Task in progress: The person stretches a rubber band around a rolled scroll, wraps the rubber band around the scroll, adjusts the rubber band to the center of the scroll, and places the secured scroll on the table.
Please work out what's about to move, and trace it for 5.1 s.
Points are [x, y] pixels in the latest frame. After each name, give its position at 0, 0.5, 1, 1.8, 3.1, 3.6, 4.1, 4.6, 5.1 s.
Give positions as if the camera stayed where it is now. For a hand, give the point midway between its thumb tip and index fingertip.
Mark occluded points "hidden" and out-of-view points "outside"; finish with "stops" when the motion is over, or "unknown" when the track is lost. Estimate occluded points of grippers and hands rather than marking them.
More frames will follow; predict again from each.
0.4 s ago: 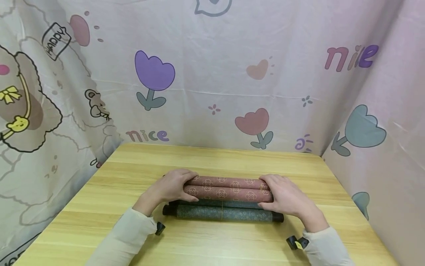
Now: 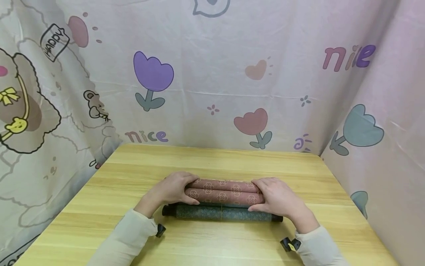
pink patterned rolled scroll: [222, 193] [222, 192] [223, 193] [223, 192] [226, 192] [227, 194] [226, 194] [226, 195] [231, 198]
thin yellow rubber band: [258, 193] [255, 192] [254, 192] [252, 191] [250, 191] [249, 192] [247, 192] [245, 192] [242, 192]
right hand: [247, 197] [252, 195] [247, 197] [249, 194] [247, 195] [241, 198] [242, 195] [242, 198] [232, 200]

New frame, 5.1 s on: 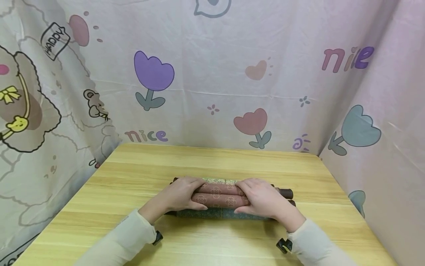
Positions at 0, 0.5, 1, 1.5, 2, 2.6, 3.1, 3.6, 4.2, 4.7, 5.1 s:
pink patterned rolled scroll: [231, 197] [227, 192] [233, 194] [230, 193] [232, 193] [234, 192] [224, 190] [223, 191] [222, 194] [224, 186] [225, 181]
thin yellow rubber band: [243, 191] [240, 191] [239, 191] [237, 192] [235, 191] [233, 191] [222, 190] [222, 191] [221, 193] [222, 186] [223, 181]
left hand: [203, 198] [199, 193] [203, 195] [203, 193] [203, 195] [205, 194] [197, 192] [194, 193] [194, 193] [196, 186] [196, 180]
right hand: [232, 199] [238, 194] [231, 197] [234, 196] [231, 196] [227, 195] [250, 191] [256, 192] [254, 195] [255, 188] [254, 182]

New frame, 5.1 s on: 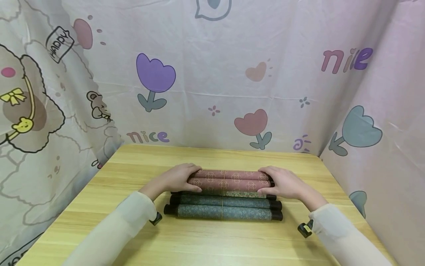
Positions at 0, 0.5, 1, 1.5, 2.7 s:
pink patterned rolled scroll: [226, 181] [226, 177] [226, 172] stops
thin yellow rubber band: [224, 181] [224, 177] [224, 172] stops
left hand: [197, 180] [199, 177] [199, 176] [203, 172] [204, 173]
right hand: [255, 182] [253, 178] [252, 174] stops

